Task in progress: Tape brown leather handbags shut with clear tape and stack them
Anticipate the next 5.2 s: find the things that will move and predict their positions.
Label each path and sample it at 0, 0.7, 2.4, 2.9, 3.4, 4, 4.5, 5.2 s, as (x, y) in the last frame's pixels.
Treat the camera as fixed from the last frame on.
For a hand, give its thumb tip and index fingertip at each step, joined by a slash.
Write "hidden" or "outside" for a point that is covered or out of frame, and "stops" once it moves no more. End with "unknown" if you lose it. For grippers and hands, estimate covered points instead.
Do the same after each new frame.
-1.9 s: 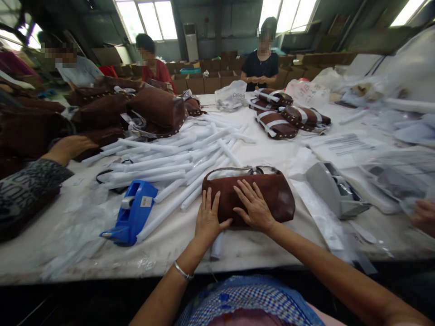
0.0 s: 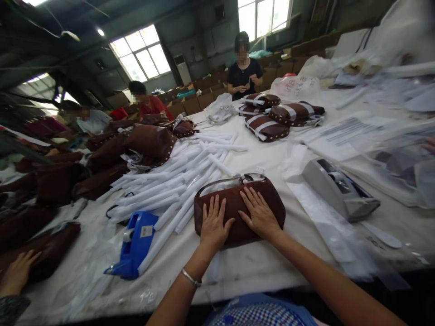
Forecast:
brown leather handbag: (239, 211) (241, 208) (231, 220) (233, 238) (233, 235) (230, 238) (226, 238) (232, 240)
left hand: (232, 216)/(226, 196) (242, 211)/(241, 192) unknown
right hand: (241, 211)/(242, 192) (244, 208)/(242, 192) (245, 244)/(248, 204) (229, 239)/(222, 221) (232, 262)/(220, 252) (226, 242)/(219, 222) (230, 226)/(224, 204) (237, 231)/(232, 213)

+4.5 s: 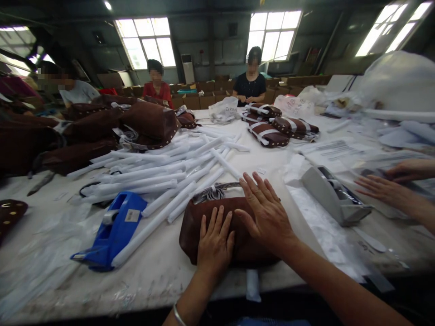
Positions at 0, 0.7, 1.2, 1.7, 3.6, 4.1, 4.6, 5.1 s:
brown leather handbag: (232, 228) (237, 232) (238, 231) (239, 229) (242, 218) (255, 218) (245, 217) (243, 214)
white foam tube: (253, 284) (253, 284) (253, 284) (253, 284) hidden hidden (302, 307) (249, 240)
left hand: (231, 233)/(232, 213) (238, 231)/(235, 210) (232, 224)/(223, 206) (225, 223)/(216, 205) (238, 236)/(243, 216) (241, 237)/(248, 218) (236, 234)/(247, 218) (248, 249)/(249, 221)
right hand: (239, 214)/(237, 191) (241, 224)/(238, 205) (239, 222)/(239, 203) (243, 220)/(239, 204) unknown

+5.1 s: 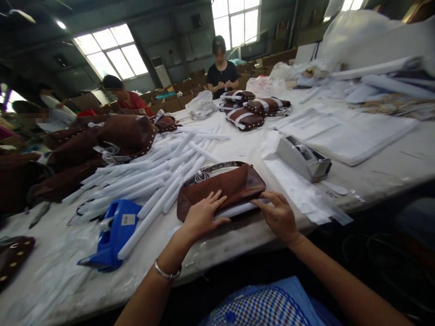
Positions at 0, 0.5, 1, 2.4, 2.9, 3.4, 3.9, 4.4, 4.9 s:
brown leather handbag: (221, 192) (219, 193) (218, 194) (219, 193) (217, 193) (214, 195) (213, 195) (209, 189) (209, 188)
white foam tube: (230, 212) (233, 208) (229, 213) (236, 216) (233, 212) (230, 209) (228, 199) stops
white translucent wrapping strip: (289, 186) (289, 186) (289, 186) (289, 186) (289, 186) (289, 186) (289, 186) (289, 186) (267, 175)
left hand: (229, 219)/(227, 197) (226, 216)/(228, 198) (228, 216)/(226, 197) (227, 215)/(238, 200) (227, 212)/(235, 198) (222, 213)/(226, 197) (221, 210)/(231, 197) (218, 202)/(224, 187) (219, 202)/(227, 189)
right hand: (264, 204)/(251, 200) (263, 204)/(260, 192) (262, 203)/(257, 202) (270, 211)/(269, 205) (256, 202)/(255, 204) (243, 204)/(240, 196) (294, 193)/(289, 185) (280, 191)/(275, 191) (274, 195)/(276, 196)

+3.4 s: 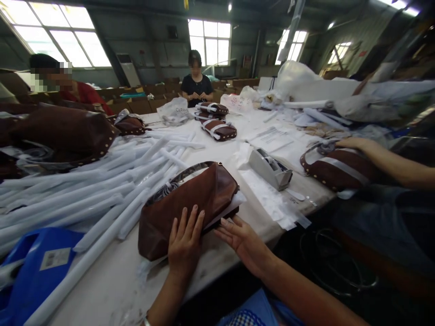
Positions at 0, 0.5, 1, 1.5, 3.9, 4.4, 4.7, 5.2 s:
brown leather handbag: (188, 210) (187, 210) (184, 204) (183, 203) (191, 198) (191, 199) (191, 202) (189, 210)
white foam tube: (207, 226) (205, 218) stops
white translucent wrapping strip: (264, 195) (264, 195) (264, 195) (245, 186) hidden hidden hidden (231, 233)
left hand: (197, 231)/(203, 212) (196, 227)/(208, 211) (193, 218)/(201, 201) (194, 217)/(203, 202) unknown
right hand: (223, 220)/(218, 210) (266, 201)/(261, 194) (255, 200)/(250, 201) (250, 205)/(251, 206) (198, 176)/(198, 171) (201, 178)/(203, 174) (195, 162)/(194, 163) (200, 178)/(196, 163)

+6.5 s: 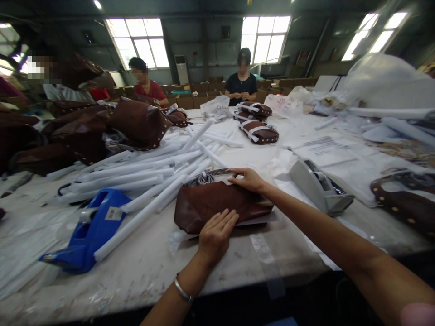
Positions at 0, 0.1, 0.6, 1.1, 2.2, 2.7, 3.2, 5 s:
white translucent wrapping strip: (260, 244) (261, 245) (249, 193) (251, 196) (259, 247) (254, 212) (252, 200) hidden
left hand: (225, 225)/(239, 215) (225, 225)/(238, 215) (226, 225)/(241, 216) (238, 226)/(253, 213) (246, 228)/(257, 218) (243, 229)/(257, 219) (241, 229)/(257, 218) unknown
right hand: (229, 179)/(226, 170) (235, 175)/(232, 164) (258, 209)/(253, 184) (265, 230)/(254, 228) (233, 197)/(232, 183) (247, 192)/(243, 181) (270, 232)/(259, 223) unknown

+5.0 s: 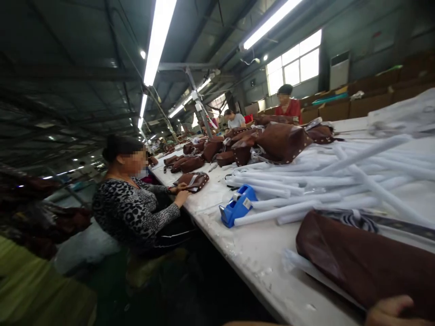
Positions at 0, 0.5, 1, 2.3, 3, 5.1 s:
brown leather handbag: hidden hidden (429, 288) (406, 281) (405, 281) (382, 275)

